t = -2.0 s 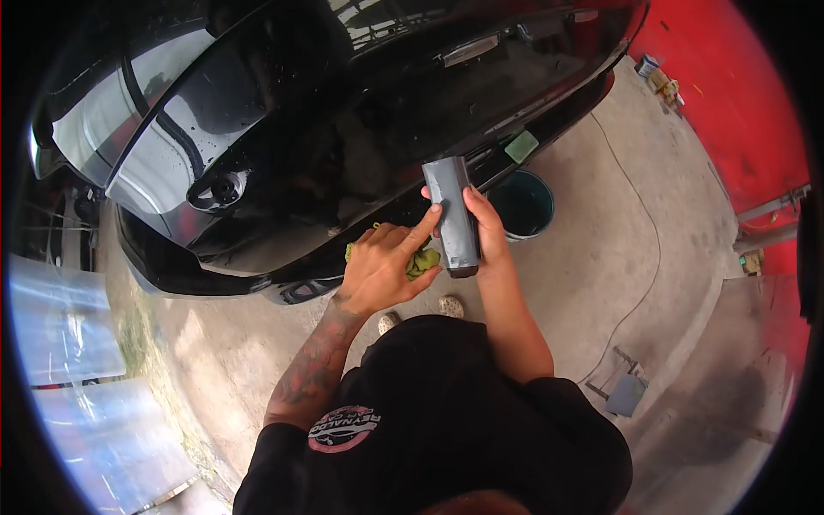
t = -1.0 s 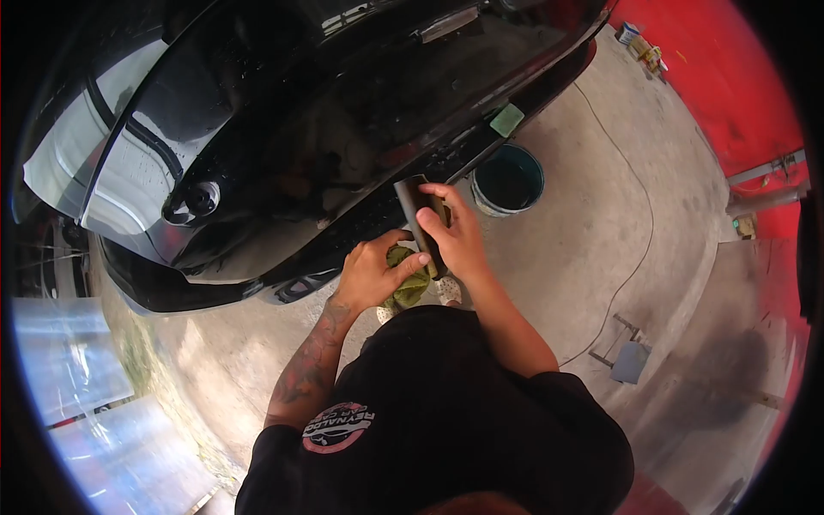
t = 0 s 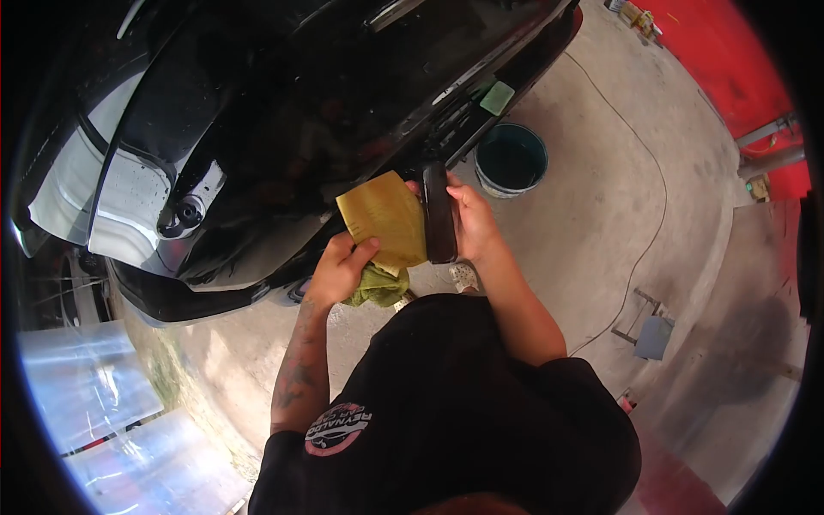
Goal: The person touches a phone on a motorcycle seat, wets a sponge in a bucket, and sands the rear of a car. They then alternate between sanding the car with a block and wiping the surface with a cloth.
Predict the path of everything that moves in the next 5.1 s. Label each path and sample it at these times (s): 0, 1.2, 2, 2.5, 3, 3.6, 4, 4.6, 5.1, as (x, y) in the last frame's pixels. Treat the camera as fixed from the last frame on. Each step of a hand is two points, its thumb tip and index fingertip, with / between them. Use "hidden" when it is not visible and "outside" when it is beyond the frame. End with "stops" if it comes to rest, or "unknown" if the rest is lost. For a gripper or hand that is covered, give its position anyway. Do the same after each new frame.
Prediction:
black sanding block: (438, 214) (438, 239) (415, 210) (410, 217) (417, 194) (435, 172) (471, 164) (458, 186) (452, 231)
gray sandpaper sheet with yellow backing: (384, 221) (405, 217) (398, 243) (407, 255) (405, 244) (410, 222) (431, 204) (430, 208) (427, 228)
green cloth: (379, 285) (381, 282) (374, 288) (370, 289) (378, 298) (396, 293) (404, 286) (436, 273) (455, 296)
left hand: (374, 239)/(380, 244) (399, 273)/(383, 215) (379, 246)/(379, 242) (379, 246)/(370, 252) (394, 254)/(377, 268) (407, 253)/(395, 265) (415, 244)/(410, 241) (416, 223)/(413, 241) (433, 251)/(435, 256)
right hand: (448, 186)/(425, 168) (408, 207)/(406, 209) (398, 239)/(403, 226) (400, 249)/(406, 237) (396, 218)/(402, 216) (414, 195)/(417, 195) (443, 178)/(446, 181) (454, 205)/(452, 162) (448, 249)/(442, 207)

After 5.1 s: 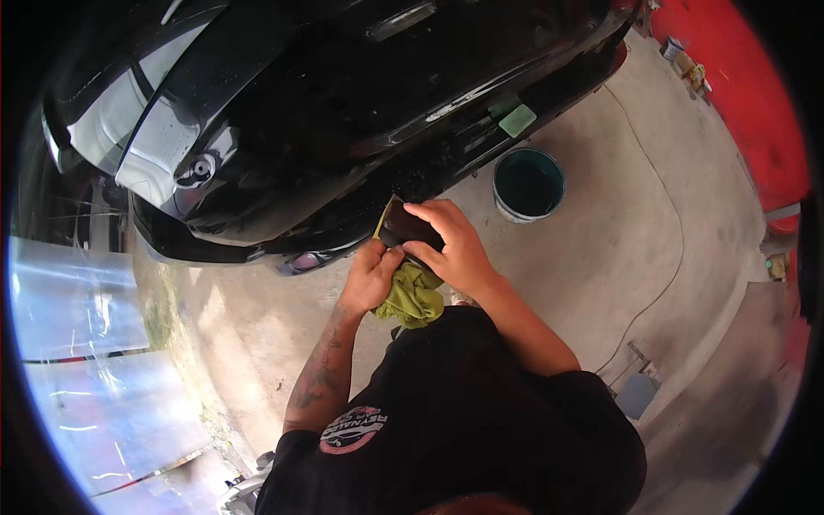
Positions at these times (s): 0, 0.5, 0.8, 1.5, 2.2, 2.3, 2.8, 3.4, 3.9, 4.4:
black sanding block: (415, 232) (379, 296) (411, 333) (558, 250) (542, 193) (538, 188) (538, 189) (538, 191) (542, 170) (430, 64)
gray sandpaper sheet with yellow backing: (397, 225) (368, 301) (398, 318) (551, 239) (537, 183) (533, 177) (531, 179) (528, 182) (532, 167) (415, 69)
green cloth: (412, 295) (382, 351) (402, 385) (546, 283) (533, 201) (526, 197) (526, 195) (525, 192) (409, 129) (381, 193)
left hand: (400, 248)/(404, 254) (376, 315)/(364, 284) (399, 355)/(371, 319) (551, 240)/(537, 206) (538, 185)/(534, 167) (532, 182)/(530, 167) (517, 209)/(515, 204) (524, 177)/(517, 179) (422, 120)/(390, 117) (385, 181)/(371, 186)
right hand: (409, 247)/(408, 207) (379, 321)/(367, 278) (398, 325)/(393, 293) (559, 235)/(550, 220) (541, 186)/(539, 183) (536, 183)/(537, 179) (530, 204)/(527, 200) (526, 176)/(522, 173) (535, 172)/(526, 152) (441, 71)/(415, 59)

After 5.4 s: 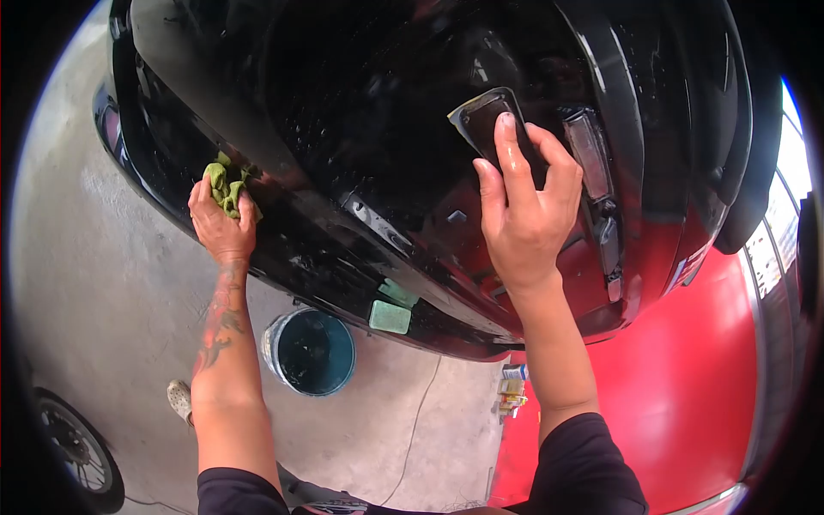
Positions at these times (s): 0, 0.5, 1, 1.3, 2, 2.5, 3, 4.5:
black sanding block: (502, 139) (442, 136) (389, 137) (385, 140) (384, 126) (383, 126) (395, 103) (419, 94)
gray sandpaper sheet with yellow backing: (482, 121) (419, 125) (367, 126) (363, 127) (365, 108) (363, 111) (376, 89) (398, 77)
right hand: (485, 163)/(492, 125) (450, 159)/(429, 120) (402, 154)/(380, 121) (387, 158)/(376, 116) (382, 158)/(374, 108) (396, 151)/(372, 106) (397, 143)/(383, 93) (414, 140)/(404, 89)

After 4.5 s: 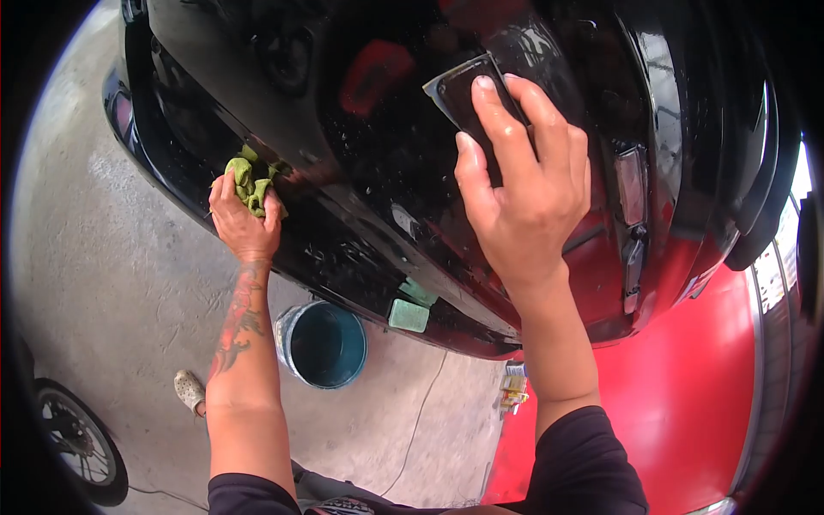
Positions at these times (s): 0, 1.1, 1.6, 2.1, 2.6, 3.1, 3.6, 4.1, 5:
black sanding block: (482, 111) (455, 119) (429, 161) (462, 115) (466, 160) (498, 119) (529, 111) (522, 72) (517, 83)
gray sandpaper sheet with yellow backing: (461, 89) (432, 96) (408, 142) (442, 90) (448, 135) (482, 93) (516, 83) (505, 45) (503, 52)
right hand: (469, 155)/(471, 105) (442, 149)/(444, 101) (428, 181)/(424, 137) (449, 150)/(454, 99) (454, 176)/(464, 130) (473, 151)/(495, 102) (513, 133)/(542, 84) (513, 106)/(531, 53) (493, 104)/(527, 52)

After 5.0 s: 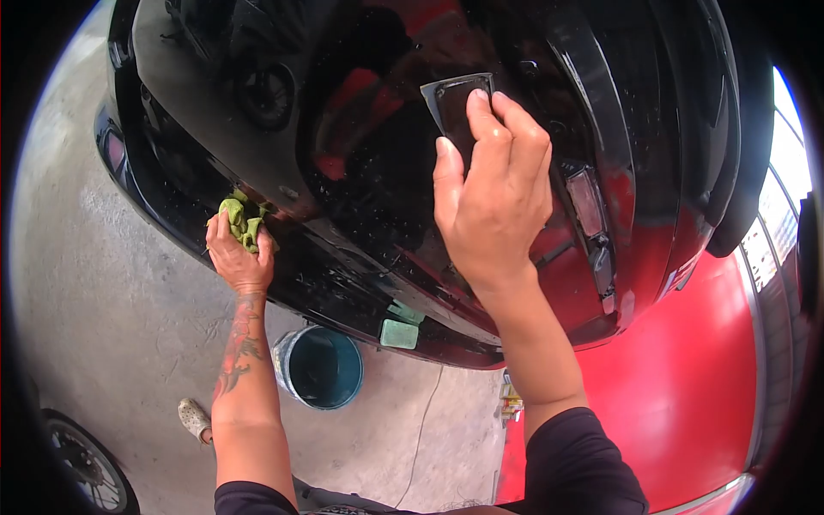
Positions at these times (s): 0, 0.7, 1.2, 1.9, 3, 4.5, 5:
black sanding block: (469, 126) (475, 127) (514, 196) (499, 133) (502, 136) (477, 114) (444, 150)
gray sandpaper sheet with yellow backing: (455, 99) (468, 97) (508, 174) (484, 111) (491, 112) (457, 90) (429, 131)
right hand: (450, 146)/(474, 99) (449, 149)/(476, 105) (493, 207)/(515, 176) (492, 159)/(499, 118) (488, 159)/(501, 121) (463, 139)/(462, 96) (445, 166)/(440, 126)

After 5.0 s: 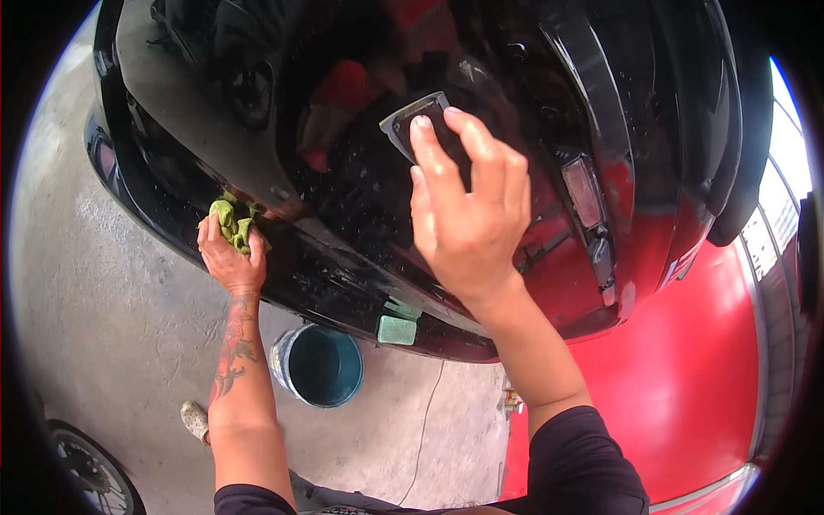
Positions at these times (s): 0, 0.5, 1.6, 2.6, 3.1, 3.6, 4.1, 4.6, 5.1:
black sanding block: (430, 142) (455, 110) (421, 156) (427, 163) (432, 187) (432, 157) (424, 206) (413, 156) (397, 182)
gray sandpaper sheet with yellow backing: (413, 122) (439, 84) (406, 140) (402, 149) (410, 175) (408, 136) (403, 194) (394, 134) (381, 161)
right hand: (432, 158)/(425, 116) (442, 135)/(443, 89) (429, 179)/(417, 142) (433, 191)/(411, 166) (444, 200)/(424, 184) (426, 181)/(417, 146) (426, 220)/(412, 195) (402, 186)/(397, 155) (395, 196)/(393, 163)

